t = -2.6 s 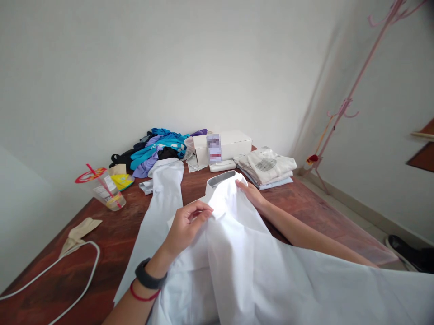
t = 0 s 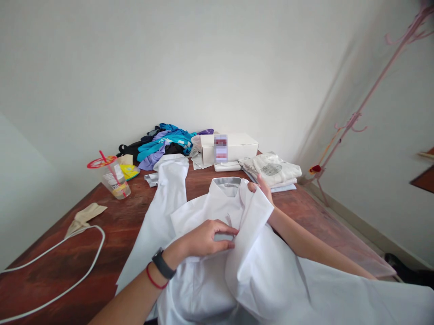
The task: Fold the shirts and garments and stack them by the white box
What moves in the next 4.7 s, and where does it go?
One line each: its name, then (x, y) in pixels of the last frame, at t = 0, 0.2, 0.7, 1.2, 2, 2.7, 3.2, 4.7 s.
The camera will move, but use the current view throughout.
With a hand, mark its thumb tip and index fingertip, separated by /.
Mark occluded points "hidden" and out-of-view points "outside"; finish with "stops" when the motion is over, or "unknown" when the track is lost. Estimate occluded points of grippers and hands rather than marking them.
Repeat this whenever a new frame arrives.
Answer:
white collared long-sleeve shirt: (227, 257) (228, 257) (220, 255) (221, 256) (222, 256) (222, 261) (222, 262) (236, 269)
left hand: (235, 249)/(243, 235) (237, 239)/(243, 232) unknown

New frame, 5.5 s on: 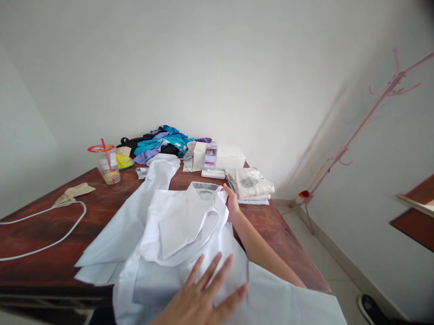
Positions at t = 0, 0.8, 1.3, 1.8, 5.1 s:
white collared long-sleeve shirt: (190, 253) (181, 247) (180, 246) (182, 249) hidden
left hand: outside/(247, 291) (88, 228)/(65, 203) unknown
right hand: (223, 185)/(225, 195) (221, 185)/(220, 196) (217, 194)/(218, 189) (223, 189)/(226, 187) (210, 208)/(199, 194)

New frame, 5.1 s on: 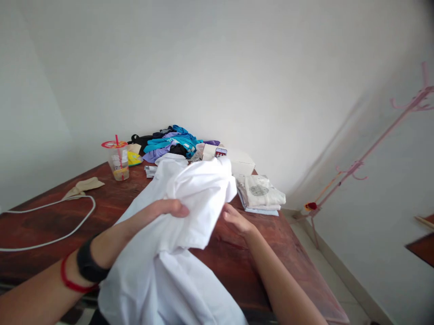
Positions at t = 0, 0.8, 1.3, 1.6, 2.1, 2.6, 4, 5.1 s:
right hand: (222, 215)/(209, 198) (204, 238)/(189, 217) (203, 228)/(191, 213) (204, 213)/(196, 209) (207, 208)/(199, 205) (210, 205)/(205, 206) (207, 211)/(202, 210) (259, 198)/(246, 197)

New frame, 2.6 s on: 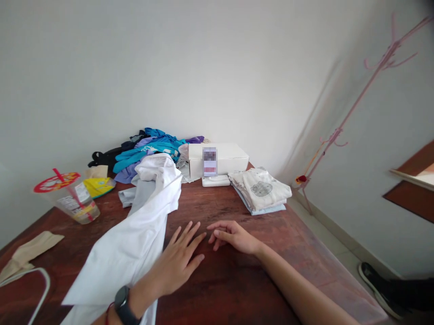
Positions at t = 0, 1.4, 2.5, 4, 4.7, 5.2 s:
right hand: (214, 233)/(207, 231) (212, 239)/(205, 237) (265, 199)/(251, 202) (259, 195)/(256, 202) (261, 194)/(252, 200) (279, 188)/(287, 188)

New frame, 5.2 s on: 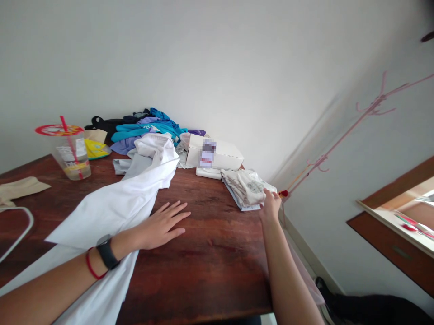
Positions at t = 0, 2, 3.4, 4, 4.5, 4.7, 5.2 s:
cream Hello Kitty print garment: (250, 186) (191, 217) (199, 218) (197, 222) stops
right hand: (264, 188)/(271, 190) (213, 205)/(207, 201) (213, 200)/(212, 205) (216, 198)/(217, 188) (203, 228)/(205, 191) (201, 239)/(207, 188) (210, 226)/(206, 189)

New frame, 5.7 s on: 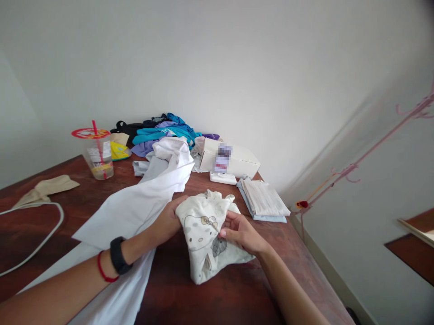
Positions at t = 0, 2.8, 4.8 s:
cream Hello Kitty print garment: (209, 233) (199, 221) outside
right hand: (221, 235)/(214, 220) (278, 201)/(263, 207) unknown

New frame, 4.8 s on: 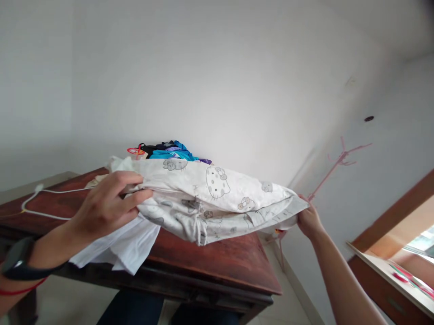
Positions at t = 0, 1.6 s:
cream Hello Kitty print garment: (207, 199) (183, 232)

